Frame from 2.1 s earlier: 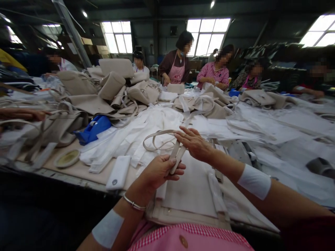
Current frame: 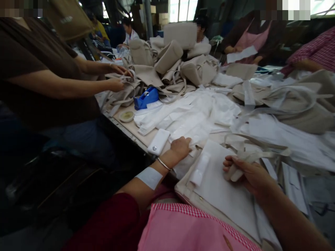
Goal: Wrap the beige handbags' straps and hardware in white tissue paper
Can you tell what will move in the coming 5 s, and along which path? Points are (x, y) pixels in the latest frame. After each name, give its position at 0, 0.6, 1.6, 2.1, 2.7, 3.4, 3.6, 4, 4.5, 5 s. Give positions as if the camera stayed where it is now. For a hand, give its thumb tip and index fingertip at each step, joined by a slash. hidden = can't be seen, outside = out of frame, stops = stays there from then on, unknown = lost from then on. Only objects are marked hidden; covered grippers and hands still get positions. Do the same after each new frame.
beige handbag strap: (240, 164) (235, 161) (242, 134) (271, 145) (272, 147) (276, 151) (279, 152) (274, 141) (273, 143) (282, 147)
long white tissue sleeve: (195, 139) (192, 142) (204, 123) (212, 131) (217, 128) (223, 131) (222, 131) (225, 129) (224, 131) (226, 127)
left hand: (191, 150)/(188, 144) (190, 144)/(189, 144) (209, 127)/(200, 121) (208, 136)/(211, 117) (204, 127)/(203, 131) (214, 131)/(214, 130) (214, 125)/(210, 128) (220, 127)/(217, 128) (219, 127)/(218, 128) (218, 130)/(219, 128)
right hand: (231, 158)/(228, 157) (228, 158)/(226, 157) (217, 142)/(210, 138) (239, 150)/(230, 148) (238, 151)/(228, 148) (241, 152)/(231, 147) (240, 152)/(231, 145) (236, 143)/(226, 138) (237, 139)/(227, 135) (240, 142)/(233, 134)

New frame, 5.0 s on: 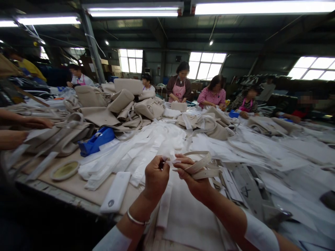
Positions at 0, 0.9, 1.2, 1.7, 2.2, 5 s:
beige handbag strap: (200, 166) (204, 164) (200, 159) (199, 163) hidden hidden
long white tissue sleeve: (171, 159) (173, 153) (174, 156) (177, 161) (182, 176) (181, 169)
left hand: (168, 162)/(168, 160) (173, 160)/(173, 164) (172, 160)/(172, 166) (177, 169)/(183, 158) (164, 160)/(168, 150) (164, 116)/(165, 115)
right hand: (181, 169)/(174, 165) (184, 164)/(179, 161) (183, 164)/(179, 156) (184, 174)/(188, 180) unknown

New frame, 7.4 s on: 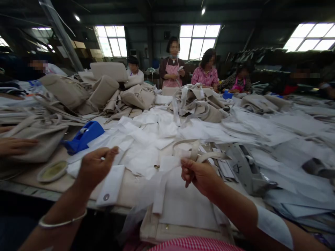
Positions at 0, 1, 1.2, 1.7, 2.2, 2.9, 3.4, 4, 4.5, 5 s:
beige handbag strap: (196, 153) (214, 152) (202, 156) (201, 159) (216, 146) (215, 147) (197, 151) (186, 152) (192, 163) (185, 149)
long white tissue sleeve: (154, 183) (169, 167) (173, 166) (168, 164) (171, 168) (169, 166) (171, 166) (166, 158) (173, 161) (173, 166)
left hand: (115, 153)/(115, 158) (178, 169)/(175, 173) (183, 172)/(180, 176) (178, 167)/(172, 172) (182, 172)/(174, 176) (180, 169)/(173, 173) (184, 172)/(177, 180) (181, 165)/(179, 168) (180, 171)/(178, 178) (183, 176)/(178, 180)
right hand: (182, 160)/(186, 167) (198, 157)/(193, 159) (185, 164)/(187, 172) (192, 155)/(186, 164) (205, 146)/(214, 159) (202, 150)/(209, 163) (197, 145)/(201, 154) (189, 161)/(173, 167) (195, 141)/(176, 150) (181, 163)/(181, 165)

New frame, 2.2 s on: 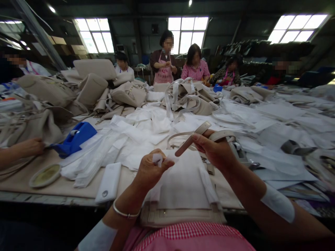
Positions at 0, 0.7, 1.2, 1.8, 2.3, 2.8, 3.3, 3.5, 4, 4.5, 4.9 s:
beige handbag strap: (202, 134) (201, 135) (186, 141) (176, 143) (182, 152) (176, 140) (185, 136) (185, 137) (185, 137) (184, 138) (182, 138)
long white tissue sleeve: (163, 158) (162, 156) (163, 157) (158, 149) (165, 152) (166, 156) (166, 153) (164, 154) (165, 155) (163, 157) (163, 158)
left hand: (173, 161)/(167, 165) (172, 159)/(166, 163) (176, 161)/(170, 169) (172, 154)/(171, 158) (172, 159)/(170, 166) (175, 164)/(171, 169) (164, 157)/(165, 158) (165, 155)/(163, 162) (163, 152)/(165, 158) (166, 158)/(162, 164) (170, 160)/(160, 170)
right hand: (192, 134)/(200, 146) (190, 138)/(197, 150) (186, 135)/(191, 143) (179, 149)/(165, 157) (184, 131)/(167, 142) (172, 153)/(173, 155) (185, 134)/(187, 143) (183, 136)/(185, 145) (185, 137)/(185, 146) (183, 140)/(184, 148) (181, 142)/(180, 149)

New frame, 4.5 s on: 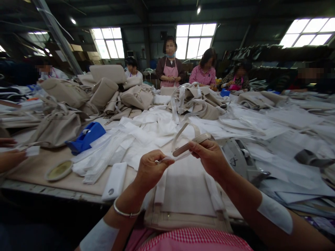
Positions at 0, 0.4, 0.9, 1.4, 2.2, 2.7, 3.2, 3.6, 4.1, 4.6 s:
beige handbag strap: (191, 141) (190, 141) (190, 142) (189, 142) (184, 145) (184, 150) (175, 138) (163, 144) (158, 150) (158, 155)
long white tissue sleeve: (170, 159) (170, 159) (171, 159) (171, 160) (172, 161) (172, 169) (158, 167) (148, 175) (141, 189) (144, 182)
left hand: (173, 159)/(168, 165) (176, 163)/(166, 171) (176, 163)/(170, 170) (177, 164)/(172, 170) (176, 162)/(176, 169) (177, 164)/(180, 170) (160, 157)/(163, 168) (151, 164)/(153, 175) (152, 160)/(154, 170) (154, 157)/(155, 168)
right hand: (190, 143)/(191, 151) (188, 145)/(187, 152) (189, 145)/(187, 153) (187, 145)/(186, 154) (185, 144)/(178, 152) (182, 156)/(171, 151) (173, 138)/(159, 136) (169, 124)/(154, 128) (164, 127)/(148, 133) (164, 135)/(152, 141)

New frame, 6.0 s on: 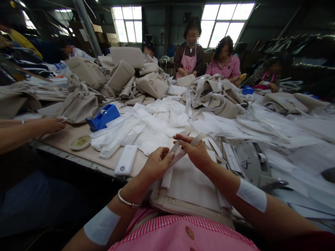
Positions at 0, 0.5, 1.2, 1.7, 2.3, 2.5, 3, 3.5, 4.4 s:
beige handbag strap: (185, 146) (185, 145) (187, 142) (182, 142) (185, 141) (186, 140) (186, 141) (186, 144) (176, 152)
long white tissue sleeve: (172, 158) (172, 158) (175, 153) (174, 155) (177, 149) (177, 148) (179, 147) (177, 151) (171, 164)
left hand: (174, 154)/(172, 150) (168, 152)/(172, 152) (175, 155)/(173, 151) (171, 150)/(172, 153) (175, 144)/(175, 149) (176, 144)/(176, 148) (178, 141)/(177, 145) (180, 141)/(179, 144) (184, 134)/(183, 140)
right hand: (179, 141)/(176, 135) (179, 142)/(175, 136) (181, 141)/(171, 140) (178, 141)/(169, 140) (188, 133)/(177, 136) (190, 133)/(182, 134) (190, 136)/(184, 137) (186, 145)/(184, 150) (176, 146)/(177, 144)

